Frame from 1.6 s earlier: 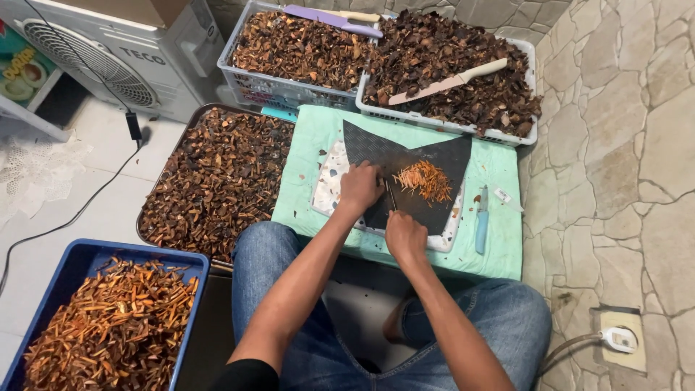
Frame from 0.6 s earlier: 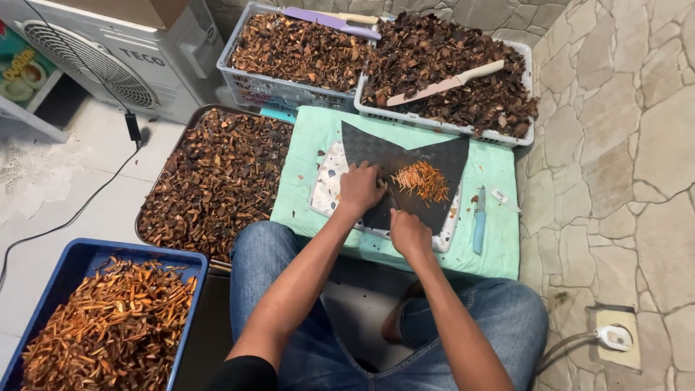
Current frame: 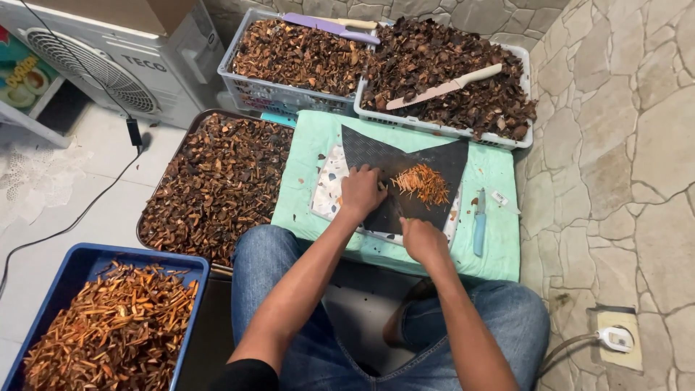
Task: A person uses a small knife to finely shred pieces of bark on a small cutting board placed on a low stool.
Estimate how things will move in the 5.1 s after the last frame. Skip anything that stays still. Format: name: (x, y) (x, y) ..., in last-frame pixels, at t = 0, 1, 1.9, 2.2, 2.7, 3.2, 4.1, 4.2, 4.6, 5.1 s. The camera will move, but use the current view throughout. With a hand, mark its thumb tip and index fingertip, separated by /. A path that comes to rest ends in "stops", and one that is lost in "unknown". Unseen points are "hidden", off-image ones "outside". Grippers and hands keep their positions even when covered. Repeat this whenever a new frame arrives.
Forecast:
small green-handled knife: (399, 209) (412, 203) (395, 206) (394, 206) (394, 206) (394, 207) (388, 196) (389, 196) (392, 206) (397, 206)
right hand: (404, 220)/(412, 237) (421, 211)/(423, 231) (396, 222)/(403, 228) (396, 221)/(402, 228) (396, 221)/(401, 229) (396, 222)/(402, 228) (388, 206)/(393, 218) (389, 207)/(396, 219) (391, 216)/(400, 234) (398, 220)/(403, 228)

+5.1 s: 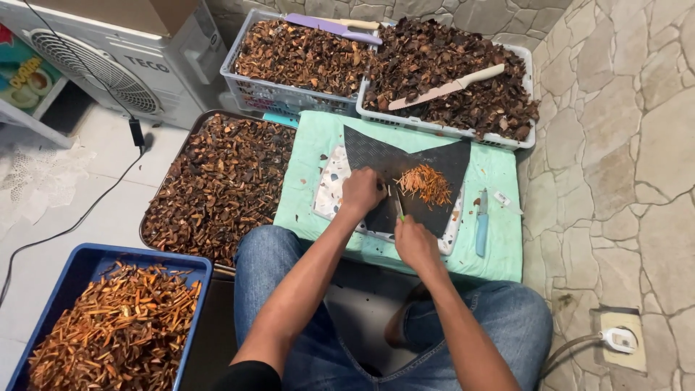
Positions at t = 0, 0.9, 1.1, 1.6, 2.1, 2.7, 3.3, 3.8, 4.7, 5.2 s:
right hand: (400, 221)/(404, 229) (395, 220)/(401, 231) (394, 218)/(399, 229) (389, 211)/(391, 222) (392, 216)/(395, 230) (396, 224)/(403, 240) (404, 221)/(411, 234) (402, 220)/(410, 232) (394, 222)/(402, 229) (389, 217)/(395, 229)

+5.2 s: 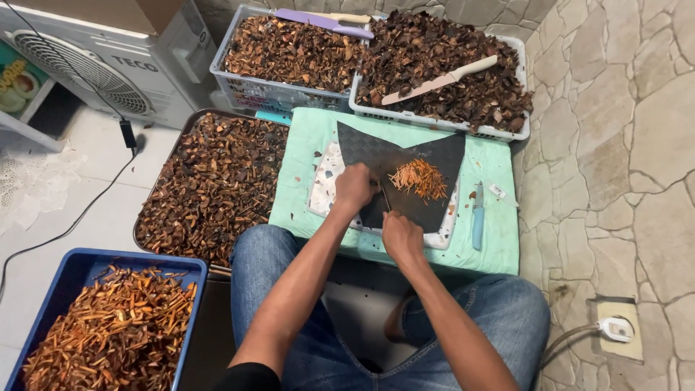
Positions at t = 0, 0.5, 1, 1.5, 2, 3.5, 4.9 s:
small green-handled knife: (387, 202) (385, 192) (388, 205) (393, 199) (391, 200) (392, 201) (403, 213)
right hand: (386, 214)/(393, 225) (384, 200)/(390, 216) (390, 215)/(396, 232) (392, 214)/(399, 222) (390, 213)/(397, 222) (390, 212)/(398, 226) (405, 232)/(416, 243)

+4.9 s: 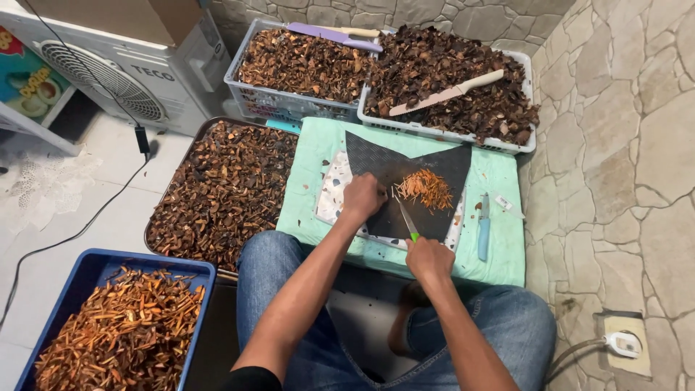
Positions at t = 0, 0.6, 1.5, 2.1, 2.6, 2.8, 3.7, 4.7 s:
small green-handled knife: (408, 222) (402, 212) (397, 211) (394, 209) (392, 203) (396, 210) (401, 218) (398, 215)
right hand: (410, 240)/(421, 251) (409, 219)/(412, 234) (400, 223)/(405, 234) (393, 222)/(400, 236) (392, 211)/(399, 228) (398, 219)/(405, 236) (402, 232)/(403, 243) (397, 229)/(400, 242)

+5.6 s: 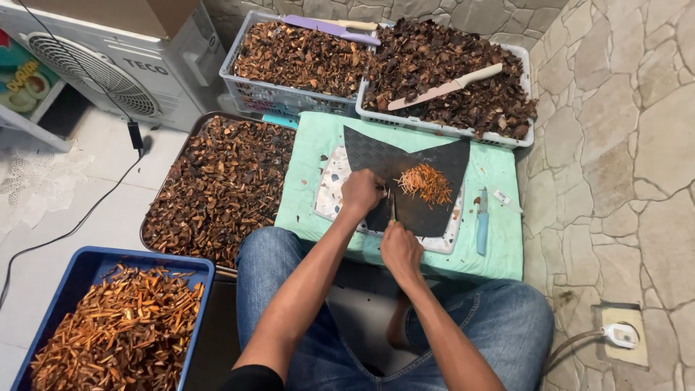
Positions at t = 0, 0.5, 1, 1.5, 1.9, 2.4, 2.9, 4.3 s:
small green-handled knife: (393, 210) (393, 207) (392, 202) (395, 203) (402, 213) (412, 207) (406, 203) (397, 204)
right hand: (392, 223)/(391, 239) (389, 221)/(390, 234) (387, 214)/(386, 226) (393, 215)/(397, 233) (406, 224)/(412, 239) (409, 217)/(414, 230) (405, 219)/(410, 227) (398, 220)/(404, 228)

